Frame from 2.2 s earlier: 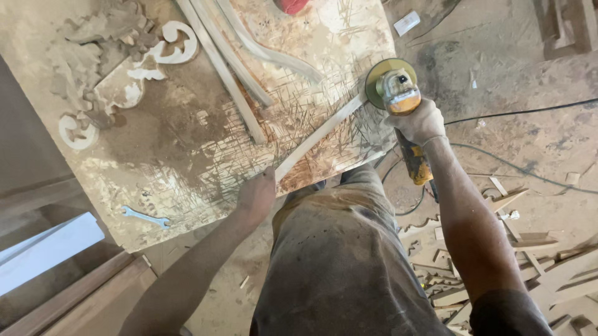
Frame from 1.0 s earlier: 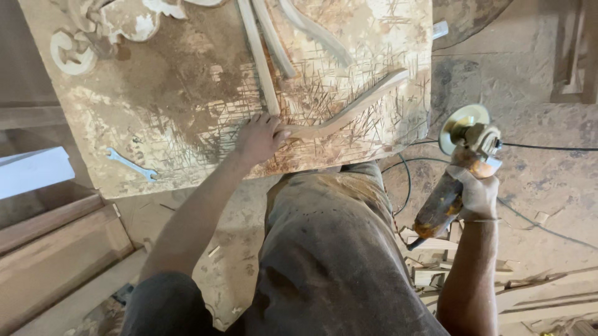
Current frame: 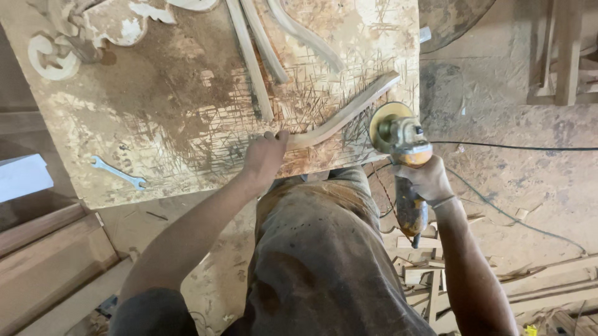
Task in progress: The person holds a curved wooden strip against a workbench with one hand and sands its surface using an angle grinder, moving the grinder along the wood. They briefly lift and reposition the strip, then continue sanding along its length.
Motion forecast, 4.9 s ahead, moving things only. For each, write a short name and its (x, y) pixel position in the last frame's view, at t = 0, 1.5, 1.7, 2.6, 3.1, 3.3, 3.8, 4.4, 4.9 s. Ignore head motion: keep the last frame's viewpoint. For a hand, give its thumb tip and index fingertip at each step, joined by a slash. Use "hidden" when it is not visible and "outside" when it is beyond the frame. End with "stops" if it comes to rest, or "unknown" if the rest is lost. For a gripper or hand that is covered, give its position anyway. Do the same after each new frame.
orange and black angle grinder: (411, 158) (400, 150) (369, 156) (433, 94) (385, 141) (438, 97) (421, 142) (389, 143) (361, 154)
curved wooden strip: (332, 126) (335, 128) (329, 131) (337, 124) (330, 130) (337, 124) (335, 123) (328, 126) (317, 133)
left hand: (272, 152)/(275, 140) (286, 146)/(287, 131) (287, 148)/(287, 132) (288, 146)/(287, 130) (284, 147)/(284, 131) (288, 144)/(286, 128) (278, 153)/(276, 134) (270, 156)/(272, 144) (270, 153)/(270, 135)
right hand: (394, 169)/(399, 159) (383, 163)/(393, 151) (361, 168)/(371, 152) (412, 111)/(422, 105) (377, 154)/(387, 140) (416, 115)/(423, 108) (401, 154)/(406, 145) (375, 157)/(386, 144) (356, 166)/(368, 150)

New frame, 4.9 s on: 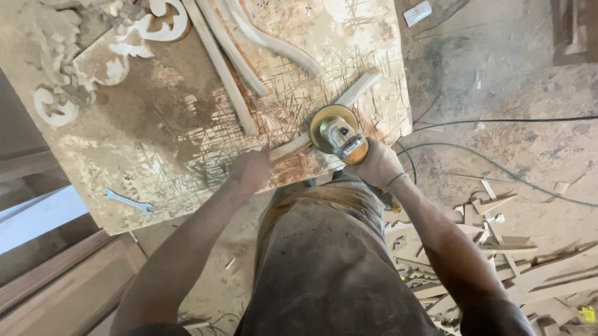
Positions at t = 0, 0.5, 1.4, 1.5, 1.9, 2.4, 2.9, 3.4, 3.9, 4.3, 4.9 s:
orange and black angle grinder: (355, 153) (360, 147) (359, 151) (363, 147) (388, 137) (346, 160) (355, 151) (361, 147) (356, 151) (388, 122) (348, 148)
curved wooden strip: (309, 137) (311, 135) (317, 132) (317, 131) (316, 132) (322, 122) (316, 130) (315, 130) (318, 129) (319, 124) (322, 125)
left hand: (264, 164)/(263, 146) (259, 162)/(262, 156) (268, 161)/(268, 152) (270, 162)/(269, 154) (266, 180)/(267, 157) (265, 168)/(264, 166) stops
right hand: (350, 166)/(363, 148) (355, 158)/(363, 142) (352, 171)/(366, 159) (354, 167)/(367, 154) (371, 154)/(384, 144) (337, 181)/(342, 171) (346, 170)/(359, 154) (348, 166)/(357, 150) (347, 170)/(357, 152) (371, 144)/(390, 127) (342, 170)/(350, 159)

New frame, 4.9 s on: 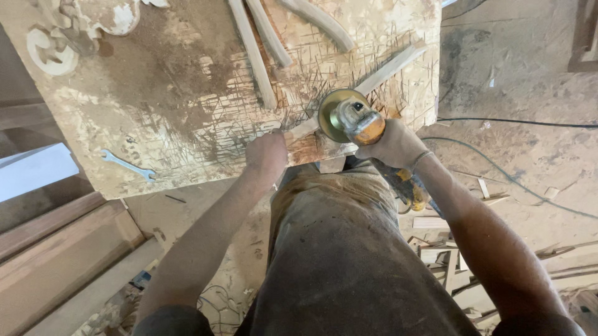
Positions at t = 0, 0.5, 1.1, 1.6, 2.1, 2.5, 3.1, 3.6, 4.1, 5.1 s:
orange and black angle grinder: (370, 132) (435, 88) (393, 132) (427, 102) (437, 88) (429, 111) (423, 108) (400, 119) (485, 71) (503, 124)
curved wooden strip: (342, 105) (340, 105) (335, 107) (335, 106) (335, 107) (340, 100) (339, 102) (335, 102) (336, 100) (357, 106)
left hand: (279, 145)/(275, 142) (279, 144)/(275, 142) (266, 146)/(262, 144) (262, 146)/(257, 140) (259, 149)/(258, 139) (269, 143)/(266, 141) (270, 139)/(266, 140) (263, 141)/(260, 136) (261, 143)/(255, 131) (324, 131)/(316, 115)
right hand: (361, 154)/(370, 143) (416, 110)/(439, 96) (380, 145)/(394, 129) (408, 122)/(416, 108) (422, 107)/(430, 91) (412, 133)/(419, 120) (406, 127)/(419, 112) (386, 135)/(396, 117) (463, 89)/(472, 77) (478, 138)/(482, 122)

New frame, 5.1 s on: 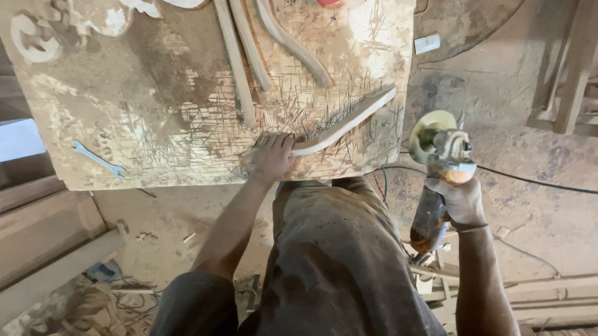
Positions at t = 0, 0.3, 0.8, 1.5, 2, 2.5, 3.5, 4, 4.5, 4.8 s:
orange and black angle grinder: (450, 175) (379, 174) (417, 127) (385, 154) (384, 154) (418, 125) (383, 153) (373, 163) (402, 135) (400, 130)
left hand: (297, 153)/(293, 137) (301, 140)/(292, 140) (297, 140)/(288, 148) (295, 140)/(289, 146) (293, 142)/(290, 143) (294, 145)/(293, 138) (289, 155)/(286, 142) (293, 141)/(290, 140) stops
right hand: (429, 183)/(434, 169) (366, 190)/(375, 173) (395, 146)/(403, 135) (377, 170)/(382, 152) (374, 175)/(380, 159) (396, 146)/(402, 136) (373, 170)/(383, 152) (370, 183)/(375, 165) (392, 159)/(398, 147) (391, 155)/(395, 146)

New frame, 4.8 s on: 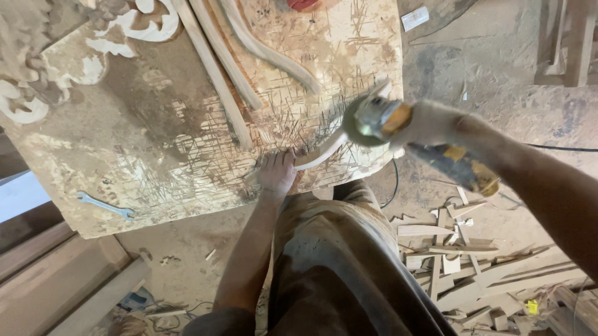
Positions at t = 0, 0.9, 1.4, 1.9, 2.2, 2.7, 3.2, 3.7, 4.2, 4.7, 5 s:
orange and black angle grinder: (400, 121) (457, 87) (506, 134) (511, 146) (501, 159) (468, 191) (441, 188) (401, 174) (377, 176) (346, 170) (390, 139)
curved wooden strip: (328, 147) (322, 139) (324, 153) (335, 67) (298, 120) (316, 111) (315, 112) (329, 138) (327, 117) stops
left hand: (293, 152)/(291, 151) (289, 161)/(284, 153) (317, 171)/(302, 145) (335, 89)/(321, 87) (264, 127)/(272, 124) (285, 156)/(275, 157) (281, 167)/(268, 151) (290, 167)/(280, 155) (292, 154)/(281, 147) stops
right hand: (395, 150)/(397, 139) (439, 109)/(445, 102) (492, 141)/(491, 125) (496, 153)/(493, 141) (488, 167)/(488, 149) (456, 199)/(456, 183) (424, 199)/(428, 178) (383, 187)/(387, 173) (357, 188)/(363, 174) (334, 187)/(351, 165) (370, 157)/(379, 144)

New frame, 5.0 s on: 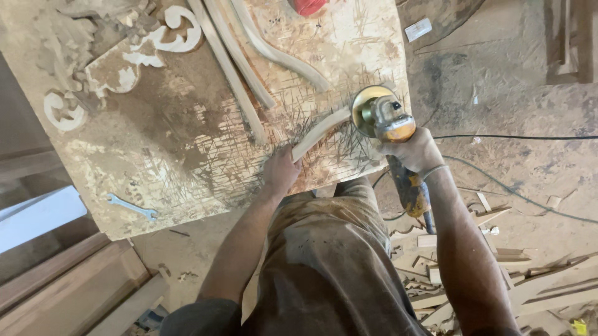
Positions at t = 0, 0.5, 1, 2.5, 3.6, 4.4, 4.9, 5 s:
orange and black angle grinder: (398, 132) (432, 118) (352, 161) (372, 154) (346, 157) (343, 159) (421, 122) (398, 138)
curved wooden strip: (336, 118) (343, 110) (334, 115) (315, 128) (317, 132) (317, 129) (314, 124) (315, 123)
left hand: (300, 154)/(292, 149) (301, 154)/(292, 148) (299, 155)/(290, 146) (294, 187)/(282, 170) (290, 182)/(281, 171) (291, 184)/(280, 170) (286, 182)/(276, 174) (285, 183)/(275, 174)
right hand: (380, 149)/(388, 137) (409, 133)/(420, 124) (342, 176)/(359, 154) (357, 170)/(363, 157) (338, 174)/(350, 162) (337, 175)/(349, 164) (401, 139)/(408, 129) (382, 155)/(390, 143)

